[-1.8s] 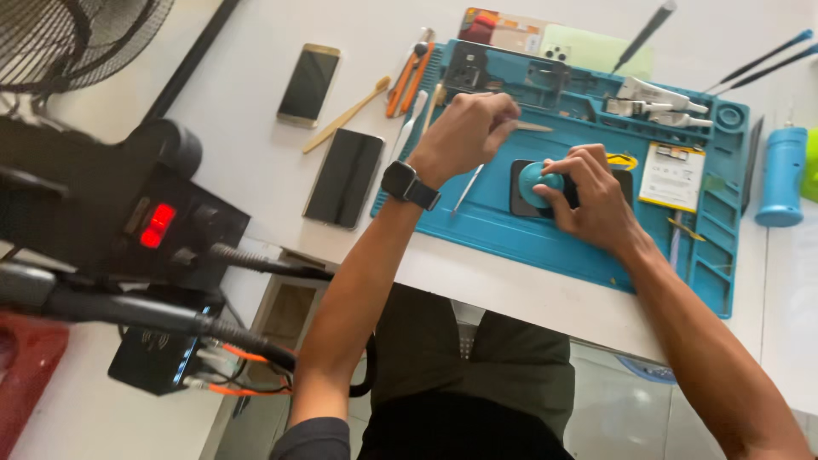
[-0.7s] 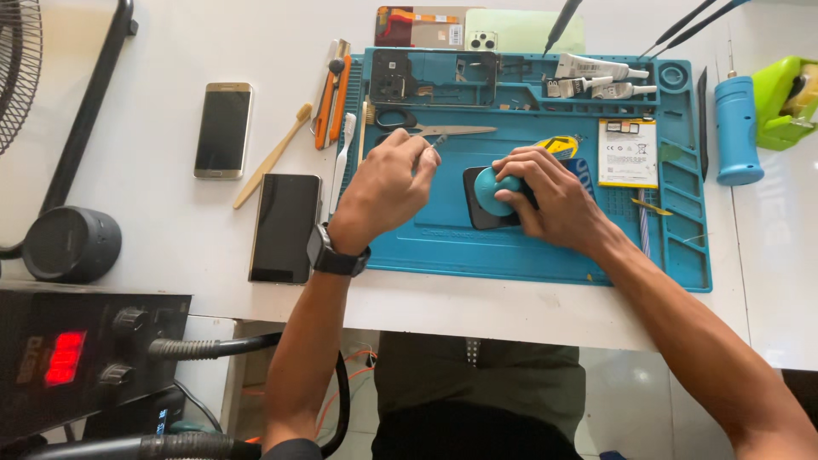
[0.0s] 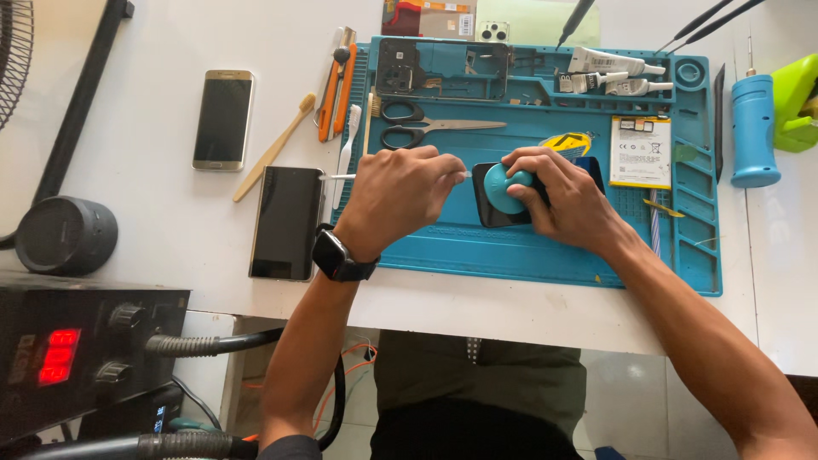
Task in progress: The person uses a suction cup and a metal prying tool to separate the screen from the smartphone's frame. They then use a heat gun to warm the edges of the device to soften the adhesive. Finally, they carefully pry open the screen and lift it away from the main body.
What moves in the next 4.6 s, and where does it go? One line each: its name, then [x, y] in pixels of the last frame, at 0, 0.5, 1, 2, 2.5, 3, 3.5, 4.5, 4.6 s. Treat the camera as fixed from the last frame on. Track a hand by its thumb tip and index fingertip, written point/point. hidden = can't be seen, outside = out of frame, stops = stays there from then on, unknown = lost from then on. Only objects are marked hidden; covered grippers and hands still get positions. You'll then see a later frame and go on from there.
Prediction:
black smartphone: [538, 192] [539, 193] [536, 193] [541, 186] [551, 183] stops
teal suction cup: [509, 188] [507, 189] [506, 189] [524, 180] [533, 176] stops
metal prying tool: [390, 176] [395, 174] [397, 163] [412, 149] [411, 140] [419, 140] [405, 134] [432, 126] [434, 124]
left hand: [454, 172]/[456, 172] [457, 172]/[462, 168] [456, 165]/[451, 177] [462, 155]/[466, 166] [463, 149]/[464, 156] [474, 152]/[476, 154] [464, 149]/[470, 148] [485, 139]/[470, 178] [488, 140]/[473, 174]
right hand: [511, 187]/[507, 171] [506, 191]/[505, 172] [507, 189]/[504, 171] [527, 182]/[528, 165] [542, 178]/[538, 162] [549, 180]/[541, 159] stops

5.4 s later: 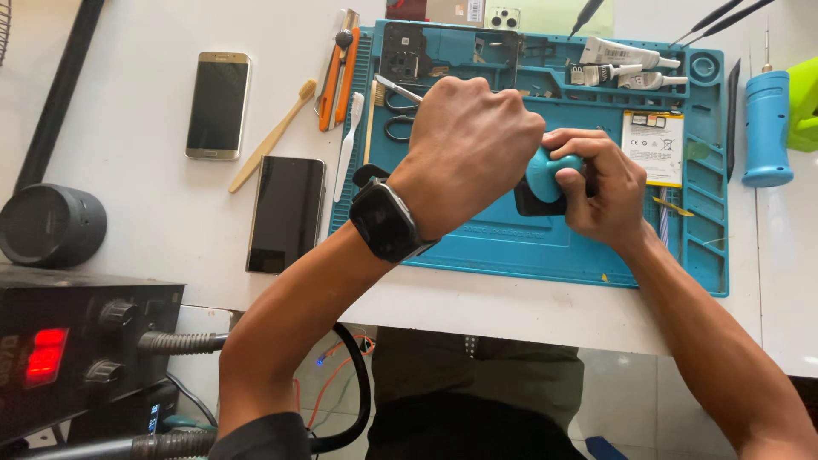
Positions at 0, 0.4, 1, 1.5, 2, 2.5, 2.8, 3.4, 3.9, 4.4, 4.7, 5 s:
black smartphone: [566, 179] [568, 177] [574, 177] [574, 177] [569, 179] [571, 179] [572, 180] [568, 182] [578, 169] [558, 192] stops
teal suction cup: [548, 172] [551, 170] [559, 168] [557, 169] [551, 172] [553, 173] [554, 172] [550, 175] [551, 169] [543, 195] [560, 178] [570, 180]
metal prying tool: [451, 114] [445, 115] [439, 114] [434, 121] [446, 116] [454, 111] [446, 117] [409, 137] [482, 124] [478, 145] [478, 145] [491, 155]
left hand: [504, 134]/[491, 168] [495, 131]/[483, 169] [494, 130]/[489, 161] [504, 136]/[494, 157] [495, 135]/[481, 173] [509, 132]/[495, 164] [490, 137]/[484, 173] [501, 150]/[487, 146] [529, 161]/[538, 128] [512, 195]/[535, 140] [532, 181]/[540, 137] [547, 189]/[552, 139]
right hand: [559, 174]/[559, 153] [565, 172]/[563, 152] [577, 170]/[569, 151] [577, 174]/[568, 152] [567, 173]/[561, 154] [569, 173]/[563, 153] [570, 174]/[565, 154] [561, 178]/[560, 158] [541, 182]/[563, 157] [531, 203]/[551, 188] [568, 173]/[567, 168] [577, 175]/[569, 169]

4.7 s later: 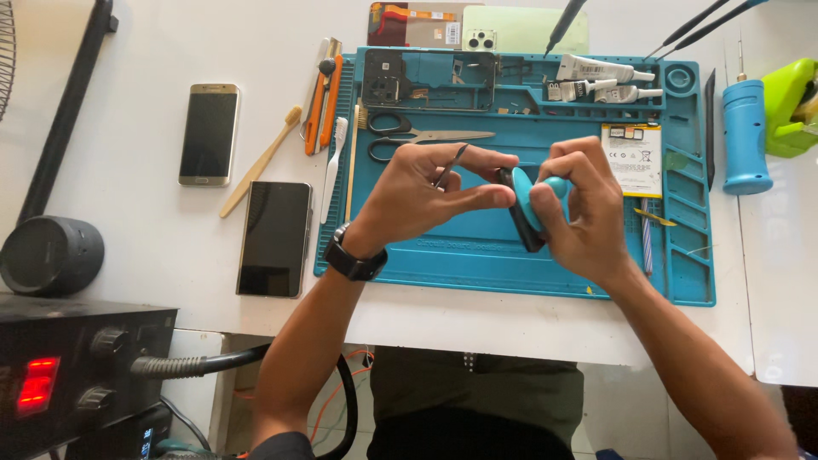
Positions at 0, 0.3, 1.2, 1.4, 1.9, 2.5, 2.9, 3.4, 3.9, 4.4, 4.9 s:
black smartphone: [528, 211] [532, 213] [519, 218] [519, 218] [511, 217] [508, 216] [507, 215] [504, 213] [501, 214] [502, 215] [513, 236]
teal suction cup: [534, 195] [541, 198] [531, 204] [530, 204] [522, 203] [520, 202] [519, 201] [514, 199] [510, 200] [507, 201] [525, 195]
metal prying tool: [449, 167] [461, 177] [451, 188] [445, 190] [439, 177] [441, 174] [440, 175] [426, 183] [385, 137] [412, 127] [450, 111]
left hand: [502, 202]/[509, 158] [515, 210]/[521, 159] [497, 206]/[509, 166] [492, 208]/[506, 166] [477, 198]/[495, 163] [478, 209]/[490, 166] [476, 206]/[488, 166] [454, 190]/[469, 158] [460, 164]/[459, 189] [470, 166]/[460, 200] [492, 176]/[480, 201]
right hand: [540, 191]/[541, 185] [545, 194]/[540, 187] [547, 196]/[535, 192] [548, 194]/[536, 192] [541, 195]/[530, 194] stops

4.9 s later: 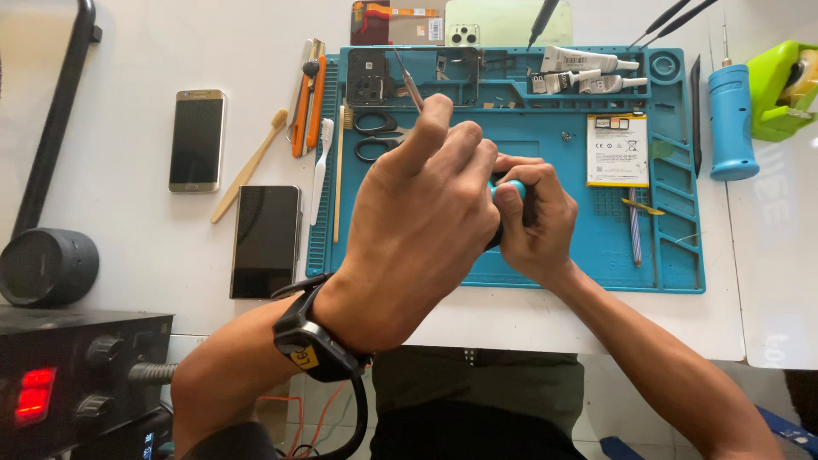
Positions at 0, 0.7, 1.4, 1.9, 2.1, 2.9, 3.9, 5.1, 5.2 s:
black smartphone: [495, 233] [491, 219] [484, 213] [485, 204] [487, 195] [530, 171] [533, 173] [523, 179] [523, 180]
teal suction cup: [505, 192] [497, 193] [491, 190] [485, 188] [480, 184] [495, 179] [489, 181] stops
metal prying tool: [424, 112] [395, 156] [386, 148] [369, 141] [365, 138] [370, 145] [379, 177] stops
left hand: [469, 175]/[459, 200] [455, 163]/[444, 207] [445, 156]/[438, 195] [428, 152]/[418, 192] [423, 146]/[418, 184] [446, 165]/[450, 166] [443, 168]/[449, 167] stops
right hand: [506, 188]/[506, 186] [515, 183]/[510, 182] [505, 182]/[505, 175] [491, 179]/[496, 174] [480, 177]/[471, 153] [453, 187]/[464, 144] [460, 171]/[457, 150] [476, 187]/[482, 168] [476, 190]/[481, 170]

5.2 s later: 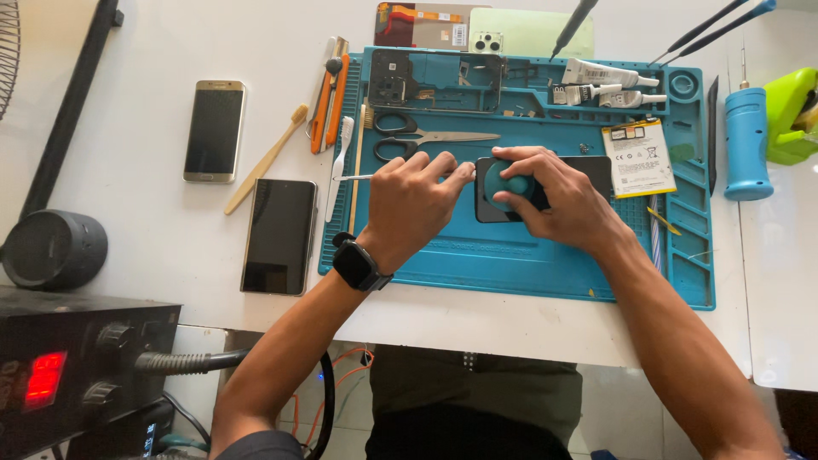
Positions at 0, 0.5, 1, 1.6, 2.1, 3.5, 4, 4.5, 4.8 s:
black smartphone: [543, 189] [543, 189] [541, 191] [540, 193] [539, 195] [536, 198] [535, 198] [519, 173] [512, 167]
teal suction cup: [509, 185] [509, 185] [506, 189] [502, 192] [499, 197] [496, 200] [497, 203] [503, 205] [506, 203]
metal prying tool: [399, 174] [400, 179] [398, 180] [398, 175] [399, 164] [400, 167] [403, 177] [422, 273] [457, 297]
left hand: [460, 174]/[468, 170] [466, 175]/[468, 170] [462, 175]/[466, 170] [461, 173]/[463, 174] [462, 175]/[463, 175] [459, 183]/[460, 184] [452, 191]/[457, 187] [464, 247]/[463, 236] [485, 261]/[476, 253]
right hand: [496, 196]/[502, 176] [499, 189]/[504, 173] [494, 193]/[500, 177] [490, 202]/[495, 185] [486, 208]/[493, 193] [485, 212]/[490, 195] [490, 214]/[495, 193] [507, 222]/[500, 202] [511, 217]/[500, 205]

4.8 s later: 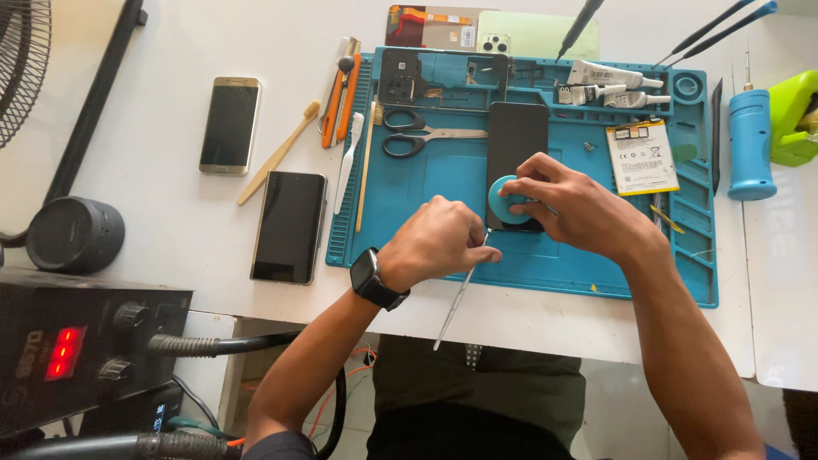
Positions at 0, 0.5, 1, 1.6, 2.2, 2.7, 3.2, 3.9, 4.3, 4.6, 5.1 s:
black heat gun with hose: [77, 447] [77, 447] [77, 447] outside [10, 417] outside outside [382, 222] [411, 194] [408, 186] [414, 187]
left hand: [490, 255]/[481, 248] [491, 254]/[480, 252] [451, 198]/[433, 178] outside outside outside outside [409, 259]/[413, 234] [423, 177]/[433, 193] [418, 153]/[428, 184] [426, 155]/[431, 184]
right hand: [516, 212]/[506, 200] [522, 223]/[511, 202] [510, 186]/[506, 159] [191, 349]/[168, 327] [114, 453]/[98, 422] [112, 445]/[102, 417] outside [440, 321]/[435, 300] [534, 215]/[538, 172] [520, 209]/[522, 186] [521, 204]/[527, 191]

